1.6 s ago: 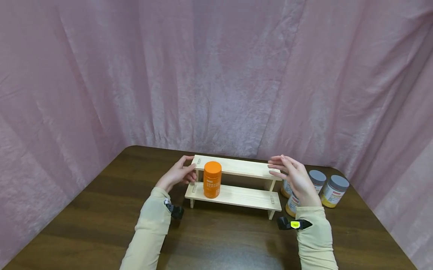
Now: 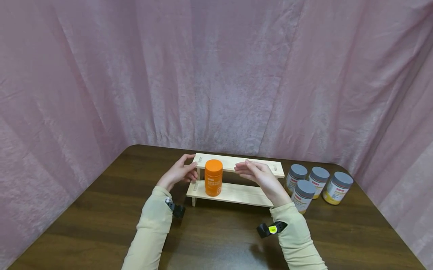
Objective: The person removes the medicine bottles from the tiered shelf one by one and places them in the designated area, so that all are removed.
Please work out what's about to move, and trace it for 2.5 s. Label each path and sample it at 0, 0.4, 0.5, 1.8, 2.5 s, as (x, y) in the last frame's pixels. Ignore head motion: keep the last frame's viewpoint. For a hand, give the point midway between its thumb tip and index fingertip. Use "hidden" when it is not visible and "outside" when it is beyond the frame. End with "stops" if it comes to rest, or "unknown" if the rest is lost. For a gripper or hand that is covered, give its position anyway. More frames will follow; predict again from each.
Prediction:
orange medicine bottle: (213, 178) (213, 178) (213, 178) (215, 178) (224, 174)
right hand: (238, 163) (234, 163) (233, 163) (213, 172) (222, 168)

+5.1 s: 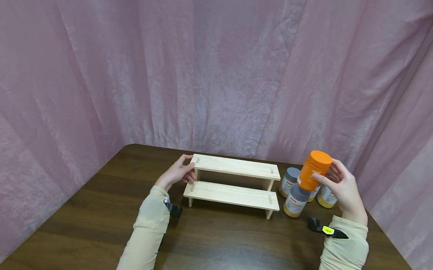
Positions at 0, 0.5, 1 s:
orange medicine bottle: (314, 171) (318, 173) (332, 180)
right hand: (313, 167) (317, 168) (331, 176)

